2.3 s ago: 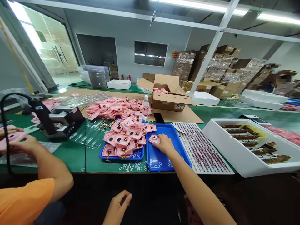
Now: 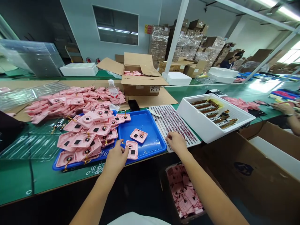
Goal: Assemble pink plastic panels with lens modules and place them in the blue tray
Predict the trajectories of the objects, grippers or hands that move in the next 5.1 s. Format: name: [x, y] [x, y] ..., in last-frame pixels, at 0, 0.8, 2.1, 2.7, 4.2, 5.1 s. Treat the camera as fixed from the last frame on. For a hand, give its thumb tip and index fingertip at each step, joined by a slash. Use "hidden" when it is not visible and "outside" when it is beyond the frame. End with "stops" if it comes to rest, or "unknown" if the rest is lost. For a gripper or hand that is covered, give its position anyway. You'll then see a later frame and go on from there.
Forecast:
pink plastic panel: [132, 149] [132, 149] [132, 149] [132, 149] [133, 158] [137, 168]
small black lens ring: hidden hidden [135, 167] [146, 171] hidden hidden
left hand: [127, 147]/[124, 141] [122, 157]/[121, 150] [133, 168]/[135, 171] [131, 161]/[129, 169] [129, 155]/[130, 154] [134, 158]/[136, 157]
right hand: [165, 137]/[167, 138] [169, 133]/[171, 136] [137, 168]/[140, 173] [148, 168]/[148, 176] [139, 166]/[140, 170] [136, 173]/[137, 150]

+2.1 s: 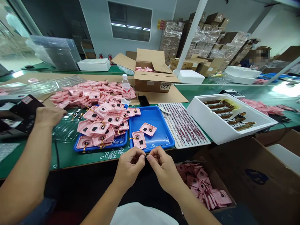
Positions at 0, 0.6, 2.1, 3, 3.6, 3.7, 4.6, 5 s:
pink plastic panel: [139, 139] [139, 139] [144, 147] [147, 157] [153, 153] [153, 149] [148, 115] [148, 115]
small black lens ring: [146, 155] [156, 161] hidden hidden hidden hidden hidden hidden
small black lens ring: hidden hidden hidden hidden hidden hidden [166, 123] [162, 148]
left hand: [144, 155]/[146, 159] [142, 149]/[140, 157] [141, 144]/[142, 144] [145, 147]/[147, 147] [150, 151]/[151, 154] [148, 144]/[149, 149] [159, 123]/[159, 124] [161, 145]/[161, 148]
right hand: [148, 156]/[150, 161] [158, 158]/[157, 165] [150, 154]/[150, 159] [147, 161]/[148, 141] [154, 149]/[154, 151] [158, 144]/[156, 147] [167, 122]/[167, 128] [163, 147]/[165, 153]

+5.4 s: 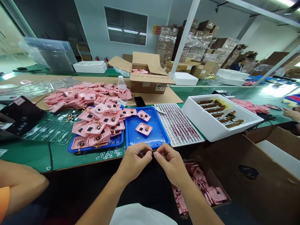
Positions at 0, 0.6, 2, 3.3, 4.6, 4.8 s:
pink plastic panel: [144, 129] [144, 129] [147, 135] [143, 134] [154, 131] [154, 131]
small black lens ring: [153, 152] [154, 146] hidden hidden hidden hidden
left hand: [150, 153]/[152, 157] [141, 137]/[140, 142] [147, 139]/[142, 130] [140, 133]/[142, 131] [153, 127]/[150, 129] [147, 129]/[145, 129]
right hand: [154, 152]/[158, 159] [154, 144]/[155, 149] [147, 138]/[146, 140] [136, 112]/[136, 109] [169, 122]/[170, 122] [167, 122]/[169, 121]

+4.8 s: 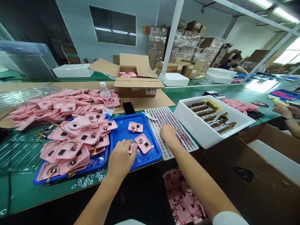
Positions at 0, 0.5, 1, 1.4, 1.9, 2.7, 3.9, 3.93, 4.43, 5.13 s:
pink plastic panel: [143, 143] [143, 143] [143, 143] [143, 143] [143, 143] [143, 143] [139, 158] [139, 159] [137, 165] [141, 161]
small black lens ring: hidden hidden [157, 139] [142, 159] [138, 171] [151, 148] hidden hidden hidden hidden
left hand: [135, 145]/[133, 143] [133, 173]/[135, 169] outside [138, 155]/[139, 155] [135, 169]/[138, 168] [140, 157]/[139, 165] [141, 167]/[139, 156] [140, 168]/[139, 157] [136, 179]/[138, 164] [137, 161]/[139, 167]
right hand: [159, 130]/[162, 128] [160, 128]/[162, 128] [157, 136]/[158, 139] [145, 161]/[145, 161] [140, 170]/[140, 174] [151, 148]/[153, 151] [139, 167]/[139, 169] [138, 168]/[138, 171] [133, 173]/[134, 179] [148, 156]/[149, 153]

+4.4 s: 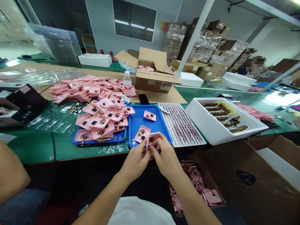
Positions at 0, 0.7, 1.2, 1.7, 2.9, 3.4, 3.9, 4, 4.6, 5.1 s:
pink plastic panel: [154, 141] [156, 140] [154, 124] stops
small black lens ring: hidden hidden hidden hidden [164, 125] [148, 145] [140, 146] [139, 146] [137, 144] [149, 140]
left hand: [154, 150]/[154, 141] [154, 138]/[154, 145] [143, 136]/[142, 130] [146, 128]/[144, 125] [157, 120]/[156, 123] [147, 144]/[148, 146] [138, 146]/[137, 147] [138, 146]/[136, 147] [136, 143]/[134, 145] [116, 114]/[124, 114]
right hand: [152, 145]/[153, 150] [163, 136]/[164, 135] [171, 117]/[173, 117] [169, 118]/[171, 118] [165, 125]/[164, 129] [150, 144]/[150, 149] [143, 143]/[144, 149] [143, 142]/[143, 149] [139, 141]/[139, 147] [151, 139]/[149, 144]

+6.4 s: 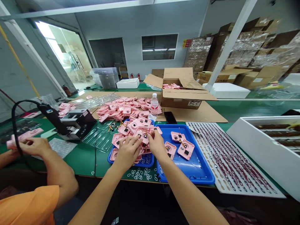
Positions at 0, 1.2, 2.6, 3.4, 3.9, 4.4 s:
pink plastic panel: hidden [146, 135] [165, 145] [185, 179] [187, 164] [187, 164]
left hand: [139, 145]/[143, 140] [142, 131]/[141, 127] [160, 150]/[161, 139] [187, 176]/[184, 166] [183, 160]/[181, 153] [178, 169]/[179, 164]
right hand: [147, 133]/[149, 137] [152, 129]/[152, 131] [165, 149]/[163, 149] [189, 174]/[188, 167] [213, 150]/[216, 151] [216, 151]/[219, 151]

